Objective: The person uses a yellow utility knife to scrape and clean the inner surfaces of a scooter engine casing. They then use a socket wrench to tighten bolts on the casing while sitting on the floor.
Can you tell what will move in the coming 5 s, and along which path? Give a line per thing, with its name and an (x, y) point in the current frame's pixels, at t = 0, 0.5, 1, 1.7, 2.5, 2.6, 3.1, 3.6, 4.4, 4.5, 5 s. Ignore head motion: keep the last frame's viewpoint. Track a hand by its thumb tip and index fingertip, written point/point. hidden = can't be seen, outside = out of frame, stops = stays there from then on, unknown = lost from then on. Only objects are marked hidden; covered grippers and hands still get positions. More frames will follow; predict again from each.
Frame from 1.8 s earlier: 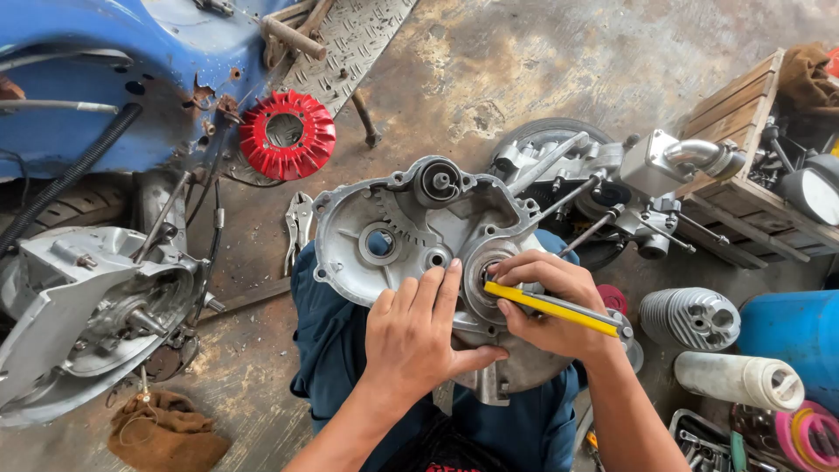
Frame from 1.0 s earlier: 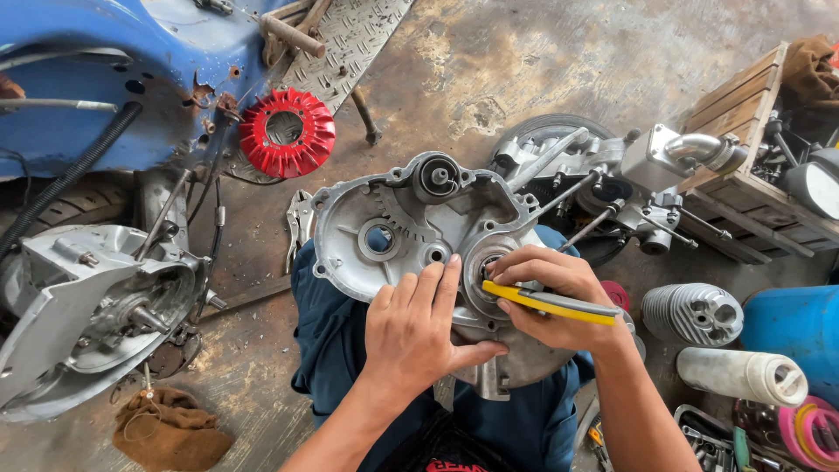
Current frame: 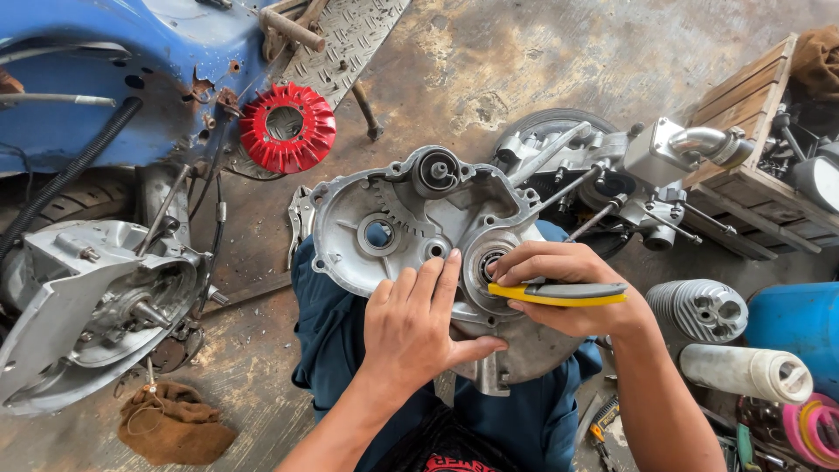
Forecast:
yellow utility knife: (558, 294) (563, 290) (576, 287) (598, 315) (618, 306) (618, 305) (622, 298) stops
silver engine casing half: (438, 253) (439, 251) (443, 251) (459, 273) (475, 263) (478, 262) (489, 259) (516, 260) (486, 260) stops
left hand: (509, 339)/(451, 251) (511, 335)/(452, 249) (512, 337)/(461, 247) (532, 344)/(492, 248) (541, 351)/(496, 282) (546, 350)/(501, 286) (556, 350)/(537, 307) (535, 294)/(538, 268) (556, 326)/(509, 255) (562, 329)/(517, 251) (554, 319)/(524, 244)
right hand: (521, 309)/(508, 291) (531, 309)/(513, 293) (540, 312)/(527, 297) (557, 291)/(579, 267) (580, 282)/(603, 260) (582, 281)/(604, 259) (584, 277)/(605, 254) (589, 276)/(609, 252) stops

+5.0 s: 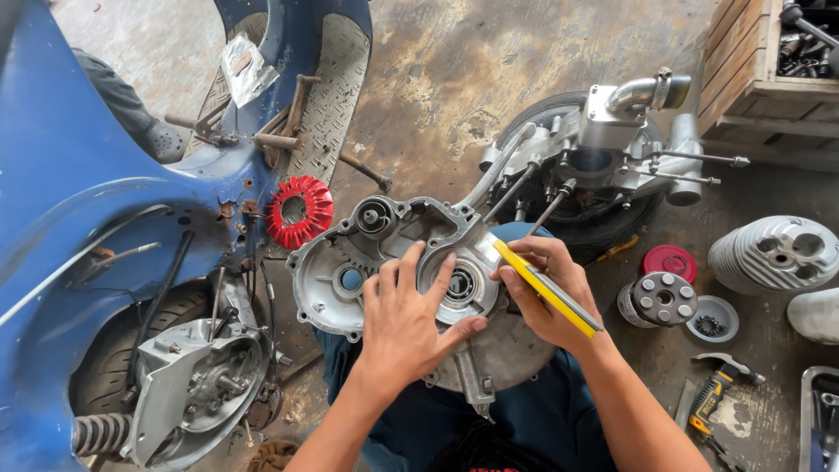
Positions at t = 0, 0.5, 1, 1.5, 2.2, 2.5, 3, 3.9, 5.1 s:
yellow utility knife: (547, 287) (554, 286) (558, 287) (568, 272) (548, 278) (526, 291) (486, 286) (463, 288) (460, 288)
silver engine casing half: (409, 282) (413, 282) (414, 282) (405, 277) (386, 270) (397, 283) (391, 279) (380, 280) (380, 281)
left hand: (485, 320)/(450, 257) (450, 284)/(446, 265) (504, 344)/(471, 264) (492, 322)/(419, 240) (449, 298)/(395, 239) (372, 247)/(316, 211) (371, 249)/(324, 218) (364, 249)/(318, 222) (365, 252)/(318, 222)
right hand: (506, 273)/(515, 249) (513, 270)/(518, 244) (514, 269)/(521, 243) (531, 252)/(528, 232) (503, 270)/(509, 244) (482, 286)/(483, 259) (448, 278)/(450, 256) (432, 270)/(425, 254) (431, 275)/(418, 261)

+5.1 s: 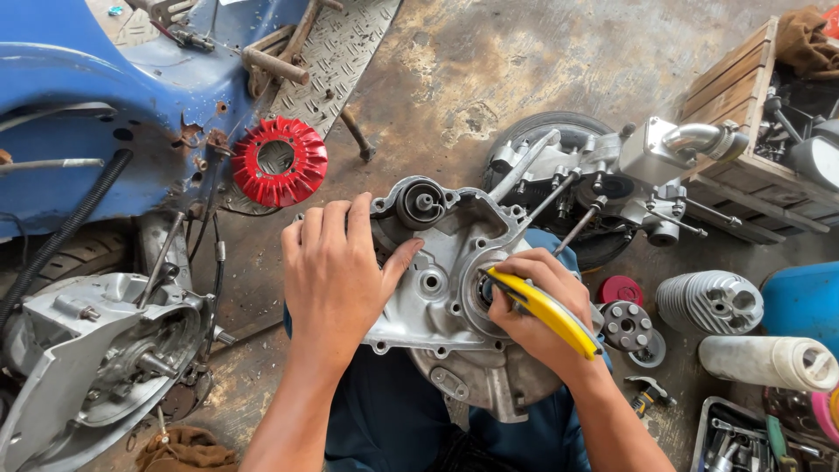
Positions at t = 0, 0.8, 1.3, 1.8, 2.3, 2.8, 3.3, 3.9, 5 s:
yellow utility knife: (544, 308) (543, 316) (597, 314) (661, 337) (621, 336) (633, 320) (592, 267) (560, 268) (547, 262)
silver engine casing half: (435, 282) (436, 281) (438, 283) (451, 290) (453, 291) (451, 291) stops
left hand: (422, 244)/(365, 194) (423, 244)/(364, 195) (425, 245)/(366, 196) (432, 250)/(381, 201) (433, 251)/(382, 205) (431, 251)/(379, 204) stops
right hand: (499, 285)/(496, 269) (490, 293)/(488, 280) (527, 294)/(531, 283) (600, 310)/(615, 286) (559, 308)/(578, 282) (564, 309)/(576, 291) (546, 303)/(569, 286) (521, 300)/(543, 279) (516, 298)/(537, 282)

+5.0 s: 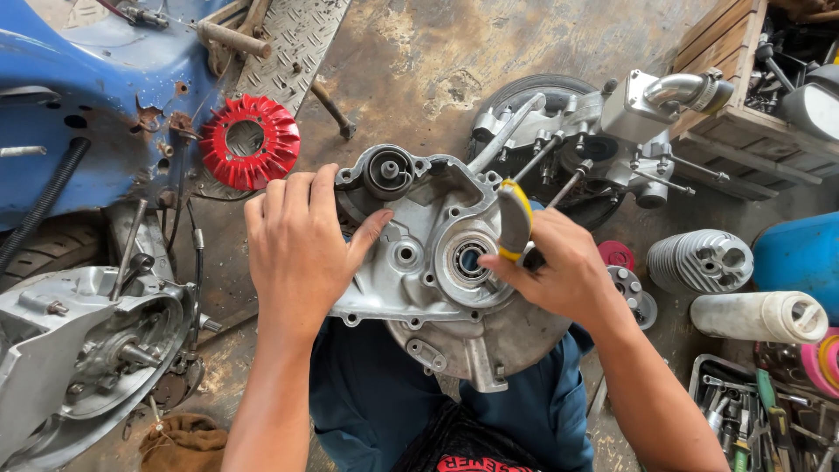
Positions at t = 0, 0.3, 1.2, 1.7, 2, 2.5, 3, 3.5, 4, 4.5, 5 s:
yellow utility knife: (514, 223) (530, 209) (643, 229) (641, 231) (640, 229) (631, 231) (636, 234) (630, 230) stops
silver engine casing half: (413, 254) (413, 254) (453, 266) (450, 267) (455, 267) (450, 267) (453, 268) (448, 265) (458, 266) (451, 269) (447, 270)
left hand: (388, 212)/(331, 171) (389, 212)/(331, 170) (545, 383)/(519, 286) (545, 348)/(507, 244) (552, 352)/(504, 244) (560, 364)/(525, 276) (511, 321)/(477, 274) (534, 359)/(483, 289) (542, 333)/(487, 304) (536, 311)/(481, 291) (531, 316)/(497, 262)
right hand: (484, 262)/(504, 244) (495, 247)/(520, 233) (580, 244)/(598, 229) (577, 242)/(598, 229) (580, 240)/(599, 226) (574, 241)/(590, 231) (575, 243)/(596, 228) (574, 243)/(590, 228) (573, 245)/(590, 232) (571, 245)/(587, 231) (579, 244)/(585, 229)

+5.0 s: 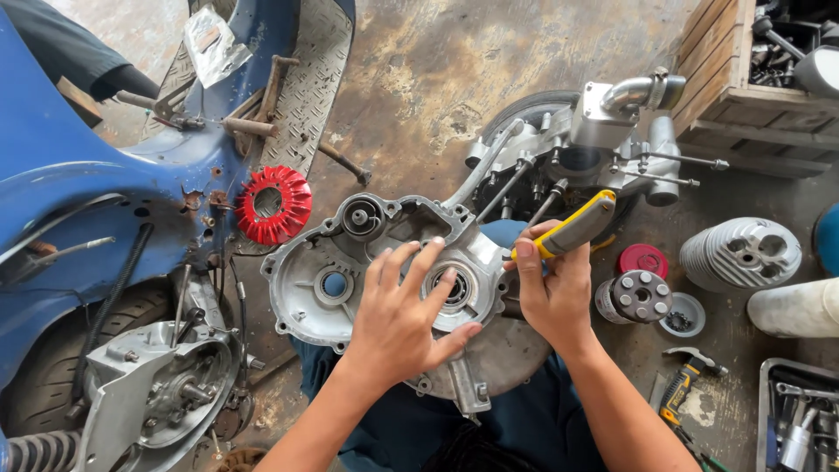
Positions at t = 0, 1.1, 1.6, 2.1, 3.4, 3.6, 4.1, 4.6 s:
yellow utility knife: (569, 228) (542, 224) stops
silver engine casing half: (399, 285) (378, 288) stops
left hand: (480, 320)/(449, 274) (461, 322)/(428, 272) (460, 322)/(411, 294) (453, 315)/(420, 280) (460, 322)/(422, 282) (457, 319)/(411, 295) (454, 314)/(421, 294) (456, 319)/(421, 298)
right hand: (525, 248)/(531, 233) (502, 242)/(509, 228) stops

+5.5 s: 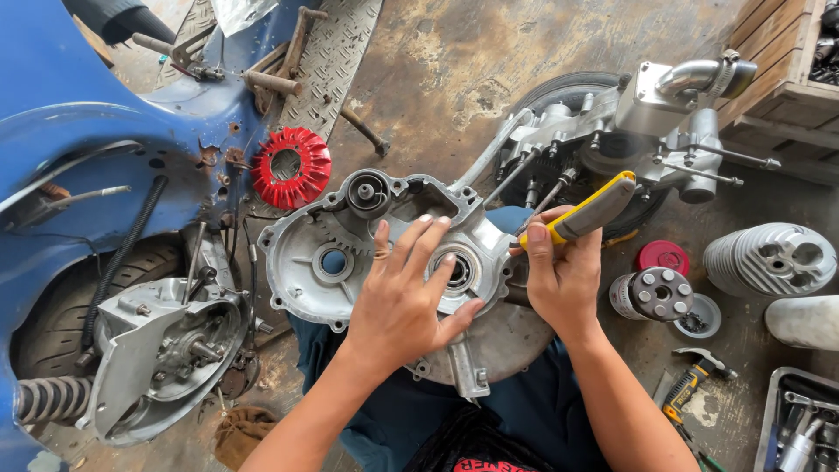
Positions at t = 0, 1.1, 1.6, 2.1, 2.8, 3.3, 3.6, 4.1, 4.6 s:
left hand: (481, 296)/(450, 259) (487, 314)/(448, 258) (486, 314)/(453, 248) (487, 316)/(442, 262) (488, 318)/(453, 251) (487, 311)/(450, 272) (488, 313)/(448, 275) (486, 314)/(455, 271) (487, 316)/(477, 280)

